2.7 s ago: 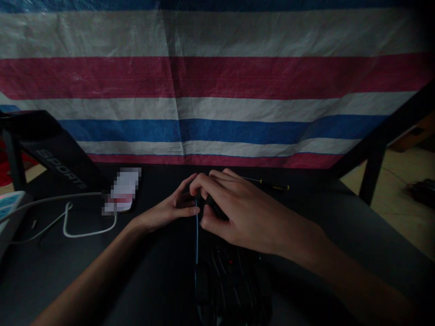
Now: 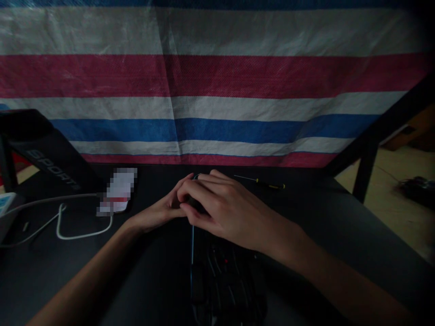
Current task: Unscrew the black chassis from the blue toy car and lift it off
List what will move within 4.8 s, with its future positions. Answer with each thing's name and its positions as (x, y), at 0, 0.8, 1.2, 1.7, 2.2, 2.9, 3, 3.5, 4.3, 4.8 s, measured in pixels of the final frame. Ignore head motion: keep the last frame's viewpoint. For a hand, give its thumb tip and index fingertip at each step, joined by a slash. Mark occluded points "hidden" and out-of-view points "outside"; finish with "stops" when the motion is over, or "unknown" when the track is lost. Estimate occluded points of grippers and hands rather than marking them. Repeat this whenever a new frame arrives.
black-handled screwdriver: (194, 203) (199, 201) (202, 207) (199, 199) (199, 216) (199, 213) (200, 209) (202, 210) (203, 206) (199, 211)
right hand: (184, 209)/(181, 207) (188, 206)/(188, 206) (191, 210)/(187, 207) (190, 205)/(188, 201) (188, 219)/(178, 210) (185, 215)/(185, 209) (185, 212)/(187, 208) (189, 211)/(183, 205) (192, 214)/(191, 210) (189, 213)/(184, 208)

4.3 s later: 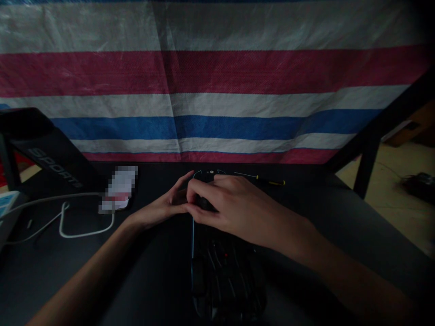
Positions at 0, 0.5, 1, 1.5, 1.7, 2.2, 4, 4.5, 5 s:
black-handled screwdriver: (202, 202) (198, 207) (200, 211) (199, 202) (200, 205) (199, 195) (199, 206) (207, 212) (190, 200)
right hand: (191, 209)/(190, 206) (189, 208)/(183, 204) (189, 209)/(184, 200) (189, 204)/(186, 203) (187, 204)/(185, 199) (190, 200)/(188, 196) (207, 203)/(195, 221) (204, 211)/(197, 237) (189, 203)/(186, 210)

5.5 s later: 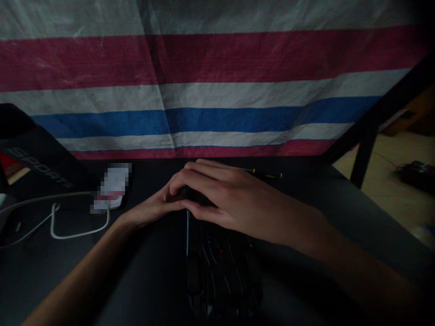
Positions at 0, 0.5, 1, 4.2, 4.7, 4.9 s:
black-handled screwdriver: (194, 195) (191, 195) (173, 194) (190, 197) (193, 202) (193, 201)
right hand: (187, 203)/(175, 204) (199, 196)/(177, 213) (176, 191)/(163, 199) (180, 203)/(175, 200) (185, 207)/(171, 205) (178, 203)/(178, 200)

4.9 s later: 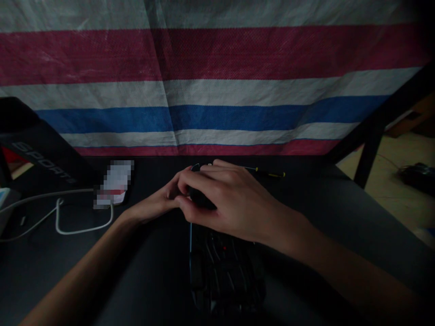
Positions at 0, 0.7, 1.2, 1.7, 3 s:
black-handled screwdriver: (198, 197) (200, 198) (198, 188) (191, 191) (198, 204)

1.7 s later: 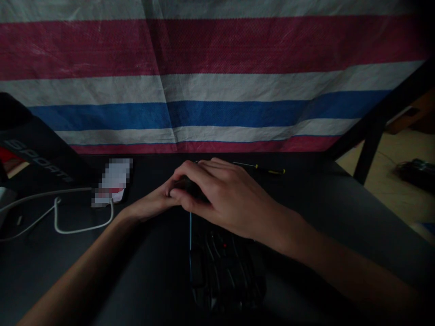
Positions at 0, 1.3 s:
black-handled screwdriver: (190, 188) (197, 202)
left hand: (190, 199)/(195, 177) (190, 199)/(189, 191)

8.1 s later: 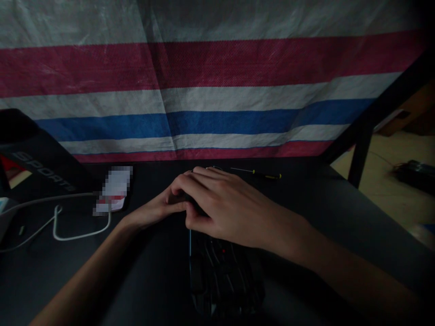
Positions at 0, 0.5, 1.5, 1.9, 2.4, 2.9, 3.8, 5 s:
black-handled screwdriver: (194, 203) (191, 202) (189, 202) (193, 203) (190, 200) (187, 197) (188, 200) (188, 194)
left hand: (190, 207)/(195, 187) (190, 206)/(196, 190) (188, 205)/(188, 197) (191, 206)/(194, 177) unknown
right hand: (183, 205)/(177, 199) (186, 204)/(176, 199) (193, 199)/(180, 213) (198, 206)/(164, 210) (176, 203)/(152, 199) (183, 202)/(178, 198) (180, 205)/(173, 200) (180, 181)/(165, 189)

